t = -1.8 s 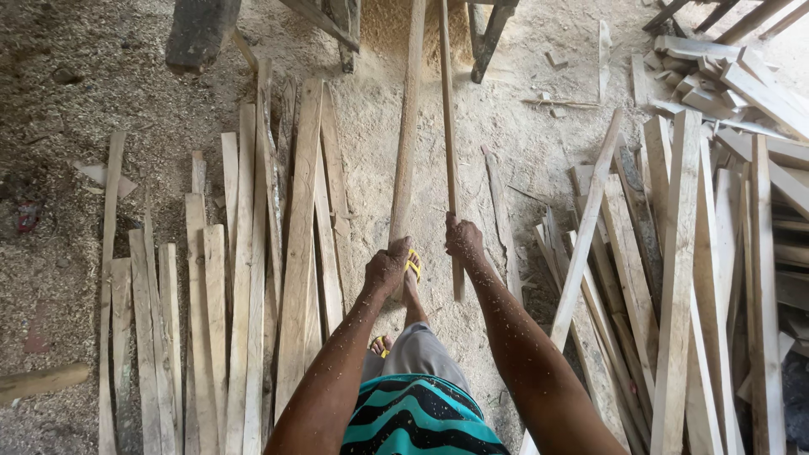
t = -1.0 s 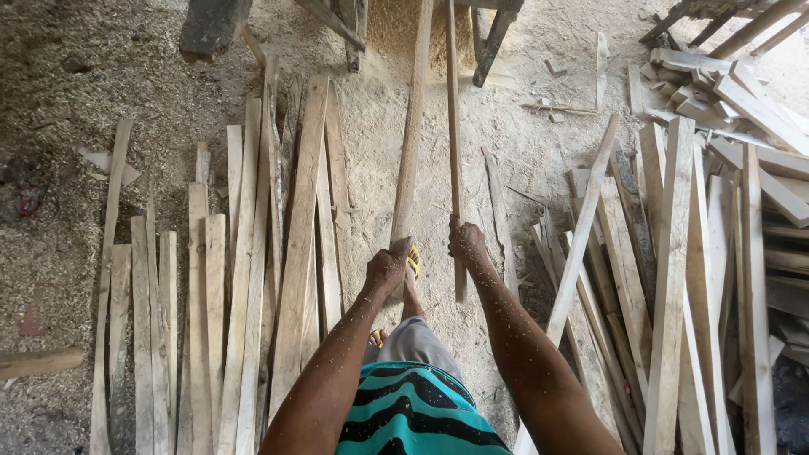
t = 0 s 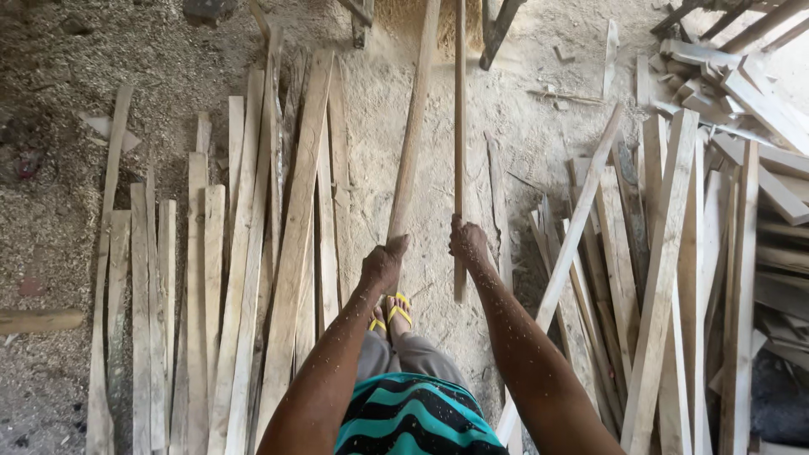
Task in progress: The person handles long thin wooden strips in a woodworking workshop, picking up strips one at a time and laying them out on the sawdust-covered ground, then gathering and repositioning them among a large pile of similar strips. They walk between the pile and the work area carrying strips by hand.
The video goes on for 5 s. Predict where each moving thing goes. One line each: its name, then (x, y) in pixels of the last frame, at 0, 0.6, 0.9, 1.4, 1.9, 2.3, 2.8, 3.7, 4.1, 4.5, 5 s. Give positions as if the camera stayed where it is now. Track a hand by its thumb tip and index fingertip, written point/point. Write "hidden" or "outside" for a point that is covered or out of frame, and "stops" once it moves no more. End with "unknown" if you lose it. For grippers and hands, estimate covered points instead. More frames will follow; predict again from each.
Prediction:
thick wooden plank: (412, 133) (410, 152) (408, 160) (402, 185) (400, 193) (398, 205) (393, 219) (389, 251) (391, 286) (412, 325) (403, 346)
thin wooden strip: (459, 145) (454, 163) (452, 173) (453, 192) (453, 198) (451, 206) (447, 215) (440, 238) (444, 266) (478, 309) (468, 348)
left hand: (410, 233)/(393, 256) (406, 246)/(384, 264) (405, 252)/(380, 269) (403, 259)/(380, 277) (401, 268)/(377, 283) (400, 278)/(377, 293) (398, 291)/(374, 305) (394, 316)/(375, 329) (401, 368)/(379, 371) (403, 416)/(411, 409) (381, 420)/(404, 407)
right hand: (454, 208)/(452, 235) (443, 239)/(445, 227) (442, 233)/(443, 235) (440, 246)/(444, 239) (446, 242)/(444, 269) (444, 251)/(443, 277) (439, 268)/(449, 252) (431, 289)/(443, 271) (435, 328)/(447, 305) (473, 413)/(486, 373) outside/(488, 433)

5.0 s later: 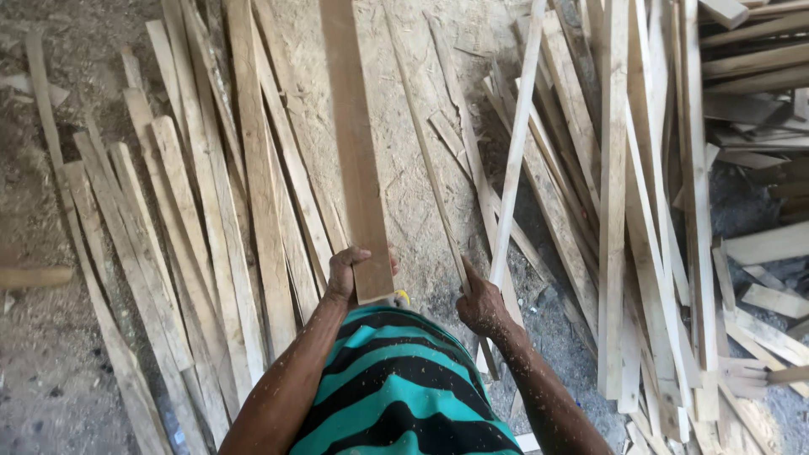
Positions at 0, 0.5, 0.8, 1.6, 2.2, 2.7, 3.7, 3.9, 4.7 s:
thick wooden plank: (355, 145) (330, 93) (308, 10) outside stops
thin wooden strip: (434, 183) (417, 131) (388, 48) outside (453, 48) (525, 59) outside outside outside
left hand: (365, 253)/(387, 248) (342, 195)/(360, 193) (327, 127)/(341, 132) outside outside/(406, 4) (491, 14)/(487, 20) outside outside outside
right hand: (467, 300)/(466, 253) (448, 236)/(447, 192) (424, 168)/(424, 124) (428, 151)/(432, 104) (471, 149)/(483, 125) (510, 167)/(555, 148) outside outside outside

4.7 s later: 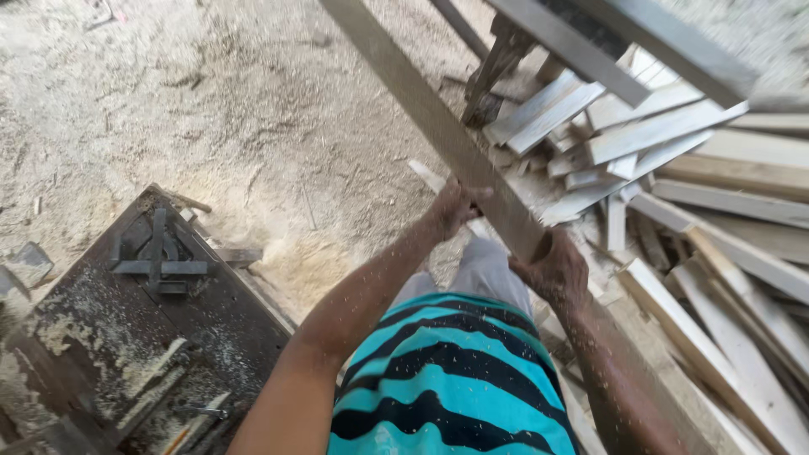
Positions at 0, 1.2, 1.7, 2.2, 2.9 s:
thin wooden strip: (487, 190) outside outside outside hidden
left hand: (490, 191)/(478, 173) outside (376, 4)/(370, 17) outside (4, 59)/outside
right hand: (511, 262)/(544, 241) (440, 28)/outside (453, 33)/(476, 14) outside (108, 71)/(110, 71)

